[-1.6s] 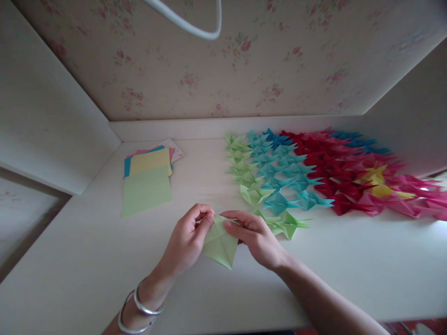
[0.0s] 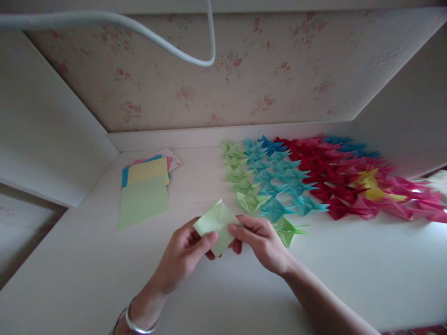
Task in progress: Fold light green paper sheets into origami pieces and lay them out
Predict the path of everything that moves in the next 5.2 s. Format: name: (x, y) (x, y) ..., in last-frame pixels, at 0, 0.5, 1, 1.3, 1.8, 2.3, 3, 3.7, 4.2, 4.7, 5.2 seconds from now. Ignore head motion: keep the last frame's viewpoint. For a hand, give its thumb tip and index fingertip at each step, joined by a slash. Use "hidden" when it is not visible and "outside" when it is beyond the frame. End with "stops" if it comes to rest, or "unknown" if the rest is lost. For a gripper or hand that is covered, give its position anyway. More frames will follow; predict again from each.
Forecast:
light green folded origami paper: (219, 226) (224, 244) (225, 257) (230, 250) (231, 244) (233, 248) (224, 230) (227, 228) (226, 227) (226, 227) (222, 227)
left hand: (218, 231)/(220, 233) (217, 238)/(227, 231) (216, 252)/(221, 243) (213, 250)/(224, 233) (215, 241)/(219, 231) (215, 252)/(221, 241) (215, 228)/(215, 221) (212, 222)/(215, 222) (210, 220)/(205, 216) (207, 219)/(212, 220) (212, 223)/(212, 238)
right hand: (229, 225)/(228, 241) (233, 232)/(224, 236) (242, 242)/(236, 243) (246, 235)/(239, 236) (246, 227)/(242, 227) (252, 229)/(247, 234) (231, 219)/(231, 218) (224, 232)/(229, 217) (226, 230)/(232, 212) (224, 233)/(229, 212) (220, 234)/(224, 203)

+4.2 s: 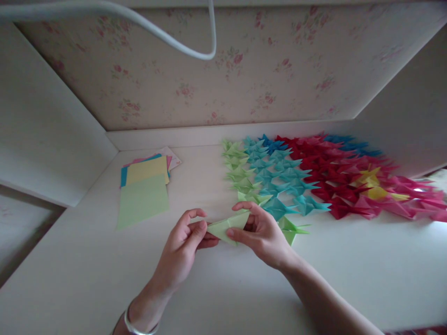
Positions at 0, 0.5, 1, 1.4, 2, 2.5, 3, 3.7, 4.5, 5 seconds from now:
light green folded origami paper: (227, 227) (227, 227) (223, 228) (222, 235) (223, 248) (228, 245) (230, 242) (230, 233) (219, 229) (218, 231)
left hand: (210, 221)/(206, 216) (208, 219)/(213, 220) (212, 224)/(212, 238) (218, 231)/(217, 241) (221, 236)/(218, 254) (224, 235)/(221, 254) (221, 236)/(218, 254) (211, 229)/(213, 252) (216, 229)/(217, 234) (218, 231)/(217, 235)
right hand: (227, 231)/(232, 212) (225, 233)/(230, 212) (221, 235)/(225, 203) (219, 244)/(218, 213) (228, 224)/(231, 249) (233, 220)/(237, 243) (226, 232)/(225, 236) (239, 214)/(238, 232) (220, 238)/(225, 244) (219, 241)/(225, 253)

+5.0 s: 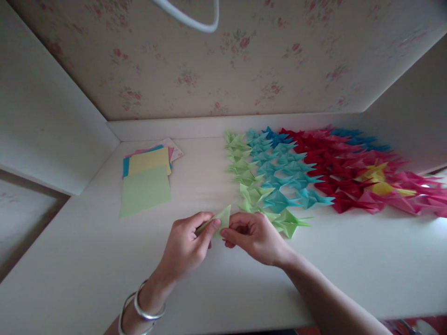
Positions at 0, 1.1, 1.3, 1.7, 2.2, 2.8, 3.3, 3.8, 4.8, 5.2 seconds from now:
light green folded origami paper: (219, 221) (215, 210) (218, 211) (225, 212) (226, 212) (224, 216) (222, 214) (223, 220) (224, 217) (222, 220)
left hand: (219, 221)/(218, 225) (216, 212)/(217, 213) (216, 213)/(219, 212) (222, 220)/(226, 212) (224, 222)/(225, 208) (217, 215)/(217, 207) (228, 225)/(238, 218) (228, 226)/(238, 213) (221, 224)/(234, 213) (221, 221)/(228, 207)
right hand: (220, 231)/(226, 242) (232, 213)/(236, 204) (224, 221)/(224, 215) (224, 221)/(225, 216) (229, 220)/(225, 216) (232, 217)/(234, 204) (228, 218)/(225, 211) (225, 222)/(224, 210) (226, 219)/(223, 214) (229, 214)/(219, 208)

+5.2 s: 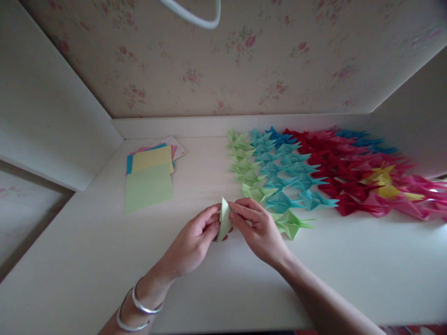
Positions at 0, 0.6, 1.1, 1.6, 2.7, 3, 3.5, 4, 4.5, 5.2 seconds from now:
light green folded origami paper: (224, 220) (226, 206) (226, 208) (226, 214) (230, 226) (232, 229) (227, 226) (227, 225) (222, 219) (222, 216)
left hand: (223, 220)/(231, 207) (221, 216)/(221, 203) (224, 221)/(232, 207) (225, 223)/(225, 202) (223, 215)/(225, 208) (226, 219)/(228, 213) (223, 215)/(220, 210) (224, 213)/(225, 212) (216, 209)/(219, 206) (214, 206)/(219, 208)
right hand: (232, 214)/(222, 208) (228, 217)/(226, 201) (229, 221)/(223, 201) (237, 218)/(228, 205) (239, 221)/(226, 221) (239, 220)/(227, 220) (236, 219)/(229, 211) (237, 219)/(228, 212) (236, 212)/(230, 204) (230, 215)/(228, 228)

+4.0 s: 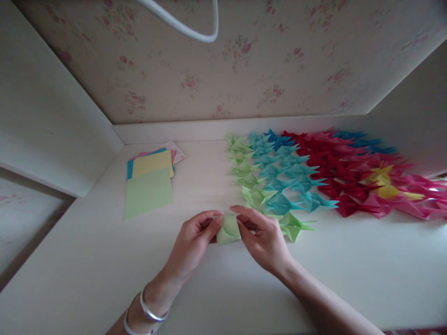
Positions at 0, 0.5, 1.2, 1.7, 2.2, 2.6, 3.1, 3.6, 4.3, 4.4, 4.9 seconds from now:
light green folded origami paper: (228, 229) (223, 223) (222, 219) (221, 225) (232, 228) (228, 230) (230, 229) (235, 229) (239, 231) stops
left hand: (224, 217)/(226, 215) (217, 213)/(220, 210) (215, 210)/(219, 211) (217, 214)/(219, 213) (230, 221)/(229, 218) (225, 220)/(228, 235) (234, 226)/(234, 235) (234, 226)/(229, 247) (237, 235)/(225, 260) (236, 235)/(227, 261) (230, 230)/(237, 255)
right hand: (238, 223)/(228, 215) (237, 215)/(230, 207) (231, 219)/(229, 232) (228, 227)/(228, 233) (236, 213)/(234, 221) (230, 220)/(227, 217) (236, 214)/(235, 222) (238, 211)/(238, 222) (236, 210)/(240, 227) (237, 209)/(241, 226) (235, 210)/(238, 231)

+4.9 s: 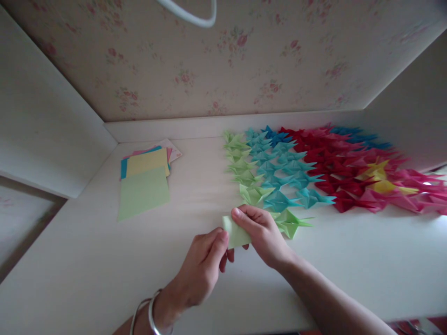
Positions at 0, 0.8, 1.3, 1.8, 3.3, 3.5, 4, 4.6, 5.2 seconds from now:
light green folded origami paper: (236, 232) (238, 238) (224, 224) (226, 225) (225, 218) (226, 218) (226, 222) (221, 225) (223, 223)
left hand: (226, 229)/(234, 254) (227, 233)/(233, 228) (209, 222)/(215, 214) (219, 228)/(225, 224) (218, 220)/(217, 208) (219, 223)/(219, 217) (219, 219)/(216, 210) (214, 215)/(216, 210) (219, 220)/(223, 223)
right hand: (231, 208)/(235, 229) (235, 203)/(222, 202) (232, 230)/(221, 216) (232, 231)/(222, 225) (229, 215)/(229, 209) (230, 214)/(229, 210) (230, 213)/(231, 210) (229, 225)/(220, 214) (226, 222)/(226, 236)

